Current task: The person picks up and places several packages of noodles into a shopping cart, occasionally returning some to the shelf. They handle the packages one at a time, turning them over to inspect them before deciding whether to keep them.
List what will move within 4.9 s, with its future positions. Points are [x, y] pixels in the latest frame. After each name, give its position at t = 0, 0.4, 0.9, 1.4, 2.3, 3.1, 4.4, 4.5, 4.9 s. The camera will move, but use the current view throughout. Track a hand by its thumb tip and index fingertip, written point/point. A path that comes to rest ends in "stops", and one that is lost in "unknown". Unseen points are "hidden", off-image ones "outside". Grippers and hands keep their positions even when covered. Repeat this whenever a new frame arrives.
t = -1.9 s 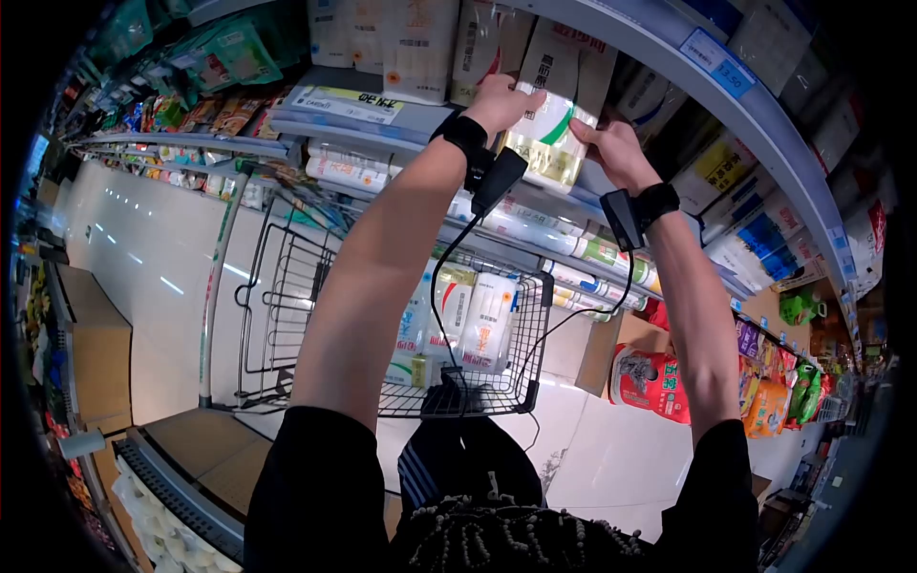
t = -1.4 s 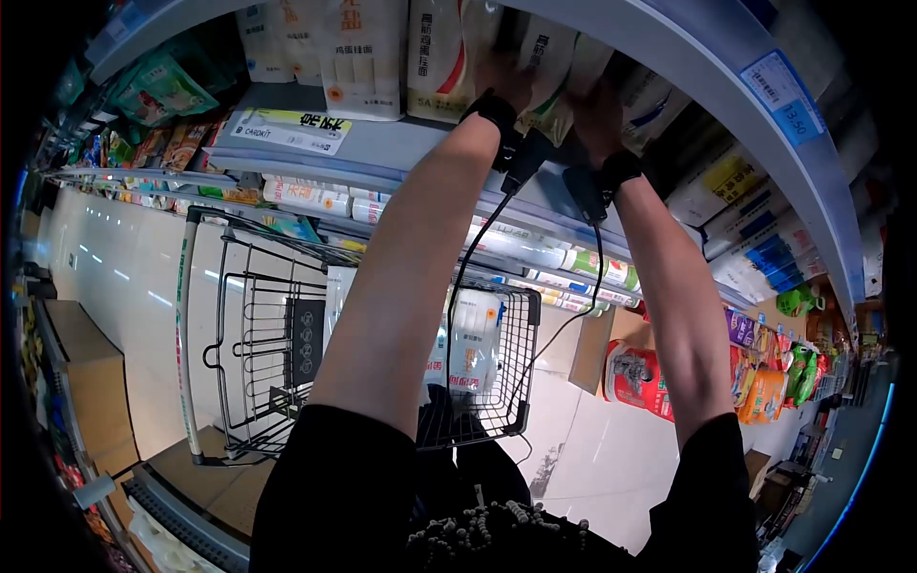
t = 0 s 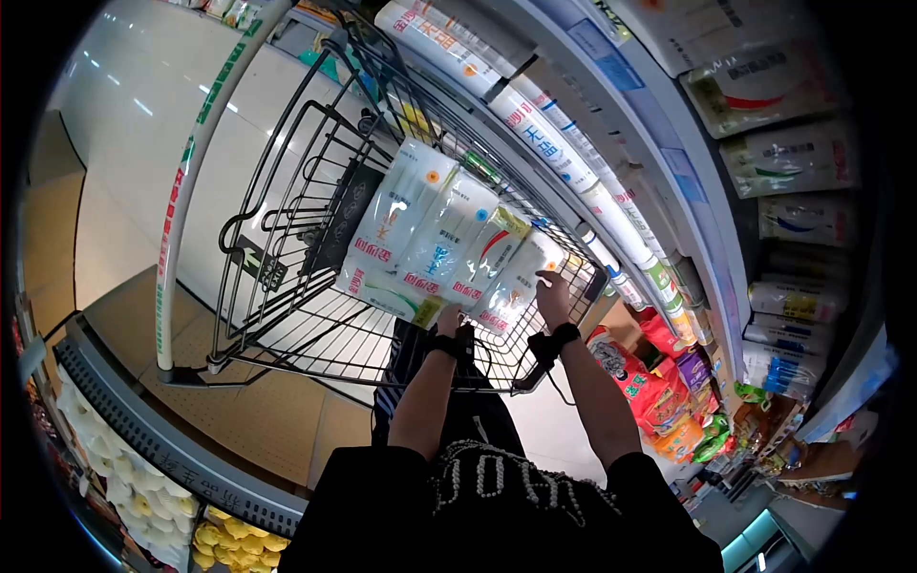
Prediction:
white noodle pack with red swoosh: [487, 258] [487, 258] [491, 279] [509, 309] [637, 456] [659, 474] [627, 460] [611, 445] [619, 375]
left hand: [463, 303]/[463, 306] [460, 293]/[460, 294] [454, 299]/[458, 300] [456, 293]/[458, 293] [676, 474]/[675, 451] [701, 520]/[709, 487] [662, 481]/[670, 447] [642, 447]/[647, 424] [648, 362]/[636, 343]
right hand: [541, 278]/[538, 270] [497, 234]/[512, 202] [507, 249]/[525, 234] [554, 325]/[554, 316] [629, 477]/[616, 459] [628, 474]/[632, 453] [610, 470]/[608, 452] [601, 464]/[598, 445] [605, 405]/[623, 362]

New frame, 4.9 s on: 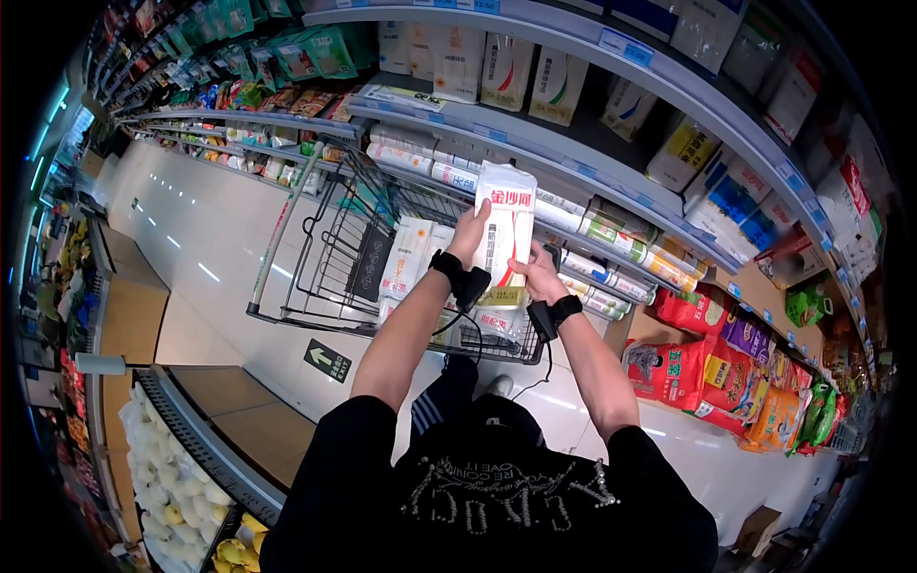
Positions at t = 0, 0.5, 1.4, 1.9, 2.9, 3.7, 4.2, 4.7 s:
white noodle pack with red swoosh: [503, 232] [491, 81] [505, 75] stops
white noodle pack with blue lettering: [442, 261] [442, 261] [442, 261] [442, 261] [445, 293] [490, 259] [509, 263] [510, 263]
left hand: [488, 198]/[497, 207] [483, 81]/[483, 74] [413, 201]/[414, 198] [422, 301]/[424, 304] [417, 293]/[421, 303] [455, 225]/[471, 221] [492, 215]/[513, 224] [473, 212]/[511, 216]
right hand: [509, 257]/[516, 235] [502, 78]/[514, 69] [464, 190]/[459, 178] [467, 279]/[466, 271] [472, 281]/[484, 279] [525, 292]/[523, 279] [544, 314]/[519, 302] [544, 310]/[520, 299]

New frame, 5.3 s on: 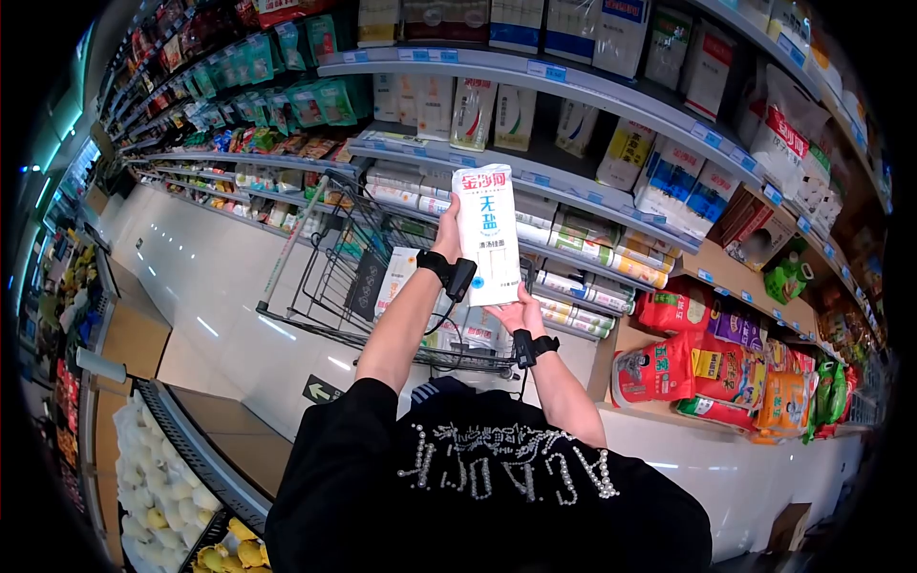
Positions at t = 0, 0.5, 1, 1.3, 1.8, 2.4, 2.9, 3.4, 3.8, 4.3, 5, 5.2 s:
white noodle pack with blue lettering: [487, 235] [494, 237] [480, 249] [464, 261] [463, 263] [462, 273] [428, 210] [373, 113] [390, 105] [384, 113] stops
left hand: [454, 188]/[482, 193] [465, 190]/[493, 196] [447, 209]/[474, 212] [430, 220]/[454, 224] [432, 220]/[449, 231] [432, 233]/[451, 243] [411, 212]/[415, 214] [357, 109]/[358, 106] [372, 100]/[370, 95] [366, 117]/[365, 108] [400, 296]/[403, 299] [398, 296]/[401, 299]

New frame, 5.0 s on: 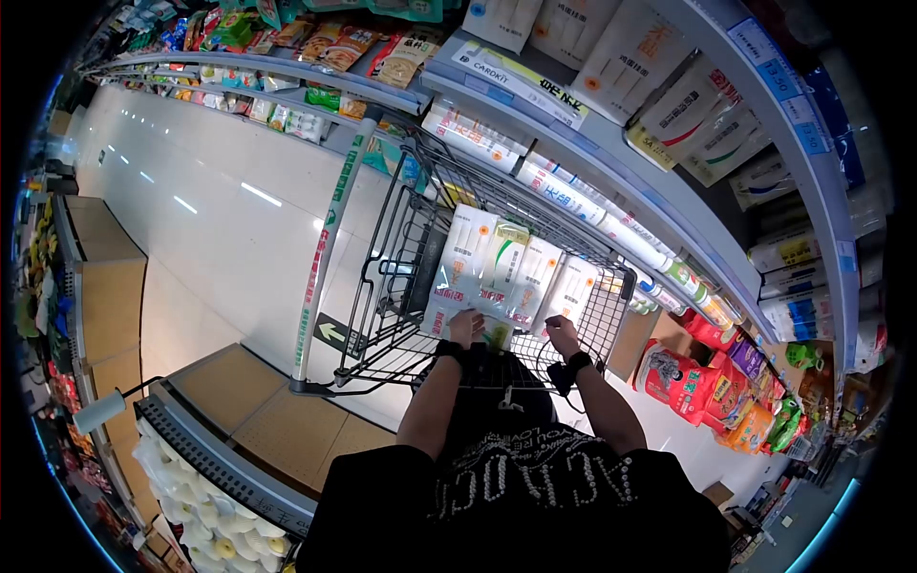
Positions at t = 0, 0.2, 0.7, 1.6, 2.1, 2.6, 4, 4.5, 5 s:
white noodle pack with orange lettering: [569, 295] [569, 295] [565, 295] [554, 303] [550, 318] [560, 313] [599, 332] stops
black wire shopping cart: [466, 275] [466, 275] [466, 275] [460, 290] [453, 289] [457, 278] [472, 283] [454, 306] [432, 293]
left hand: [476, 306]/[476, 303] [473, 306]/[473, 302] [417, 276]/[429, 282] [403, 279]/[420, 288] [394, 282]/[403, 292] [403, 266]/[414, 265] [401, 268]/[406, 275] [372, 308]/[368, 303] [358, 291]/[358, 296]
right hand: [548, 321]/[546, 316] [556, 332]/[555, 329] [554, 321]/[575, 314] [523, 339]/[538, 337] [530, 361]/[541, 355] [552, 346]/[556, 343] [619, 334]/[631, 328] [584, 363]/[597, 347] [577, 334]/[590, 314]

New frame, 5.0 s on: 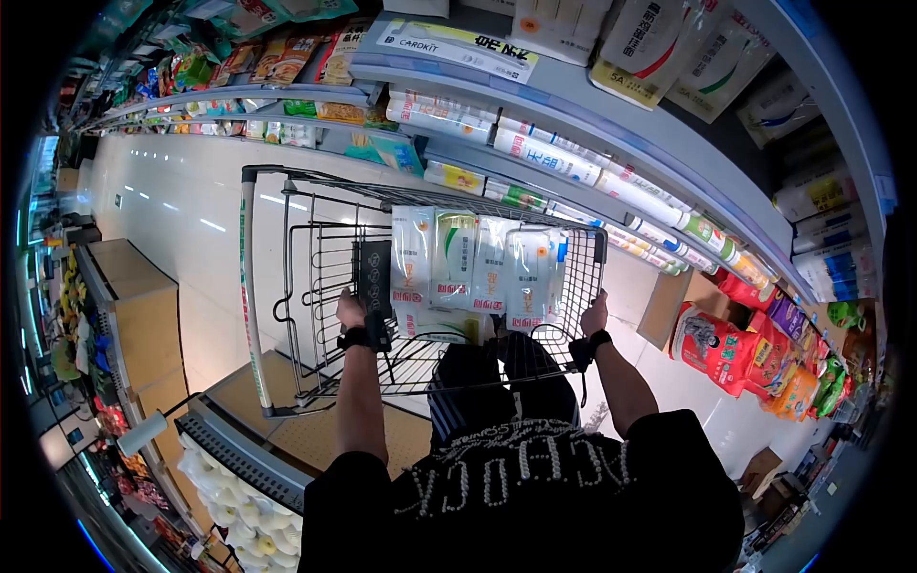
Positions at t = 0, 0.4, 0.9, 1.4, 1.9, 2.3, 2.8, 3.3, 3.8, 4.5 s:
white noodle pack with orange lettering: [532, 278] [532, 278] [523, 266] [515, 286] [510, 247] [566, 286] [593, 302] [585, 308] [546, 230] [566, 20]
black wire shopping cart: [426, 282] [394, 246] stops
left hand: [355, 289]/[355, 294] [471, 262]/[475, 260] [493, 288]/[499, 292] [477, 286]/[478, 286] [500, 268]/[493, 247] [569, 392]/[586, 347] [560, 368]/[599, 339] [551, 347]/[589, 319] [536, 264]/[534, 221] [535, 27]/[530, 15]
right hand: [590, 308]/[602, 285] [539, 249]/[541, 229] [503, 236]/[512, 206] [529, 275]/[539, 259] [554, 341]/[549, 312] [604, 378]/[588, 342] [626, 384]/[619, 347] [623, 378]/[616, 341] [556, 296]/[570, 253] [588, 41]/[609, 18]

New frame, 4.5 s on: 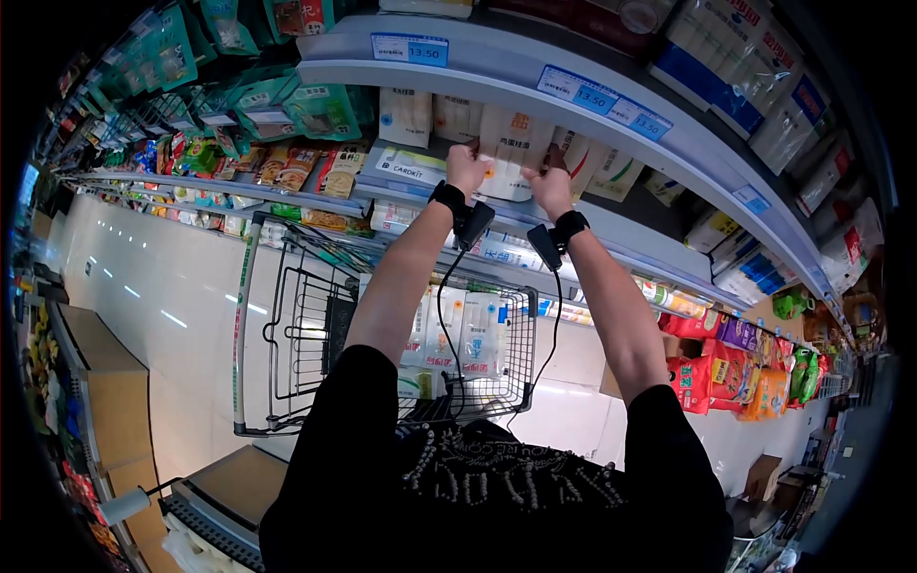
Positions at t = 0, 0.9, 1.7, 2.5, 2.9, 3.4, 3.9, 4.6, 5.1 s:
white noodle pack with orange lettering: [443, 322] [443, 322] [445, 327] [447, 330] [469, 347] [480, 312] [502, 332] [491, 340] [443, 209]
left hand: [493, 159]/[489, 149] [441, 350]/[446, 350] [451, 360]/[455, 362] [442, 357]/[448, 359] [445, 367]/[442, 358] [464, 301]/[469, 293] [476, 328]/[498, 317] [463, 327]/[487, 319] [431, 201]/[433, 197]
right hand: [528, 166]/[542, 146] [487, 351]/[484, 348] [438, 305]/[439, 283] [450, 309]/[452, 287] [488, 331]/[492, 323] [520, 353]/[512, 339] [527, 345]/[511, 331] [519, 353]/[506, 337] [460, 227]/[463, 210]

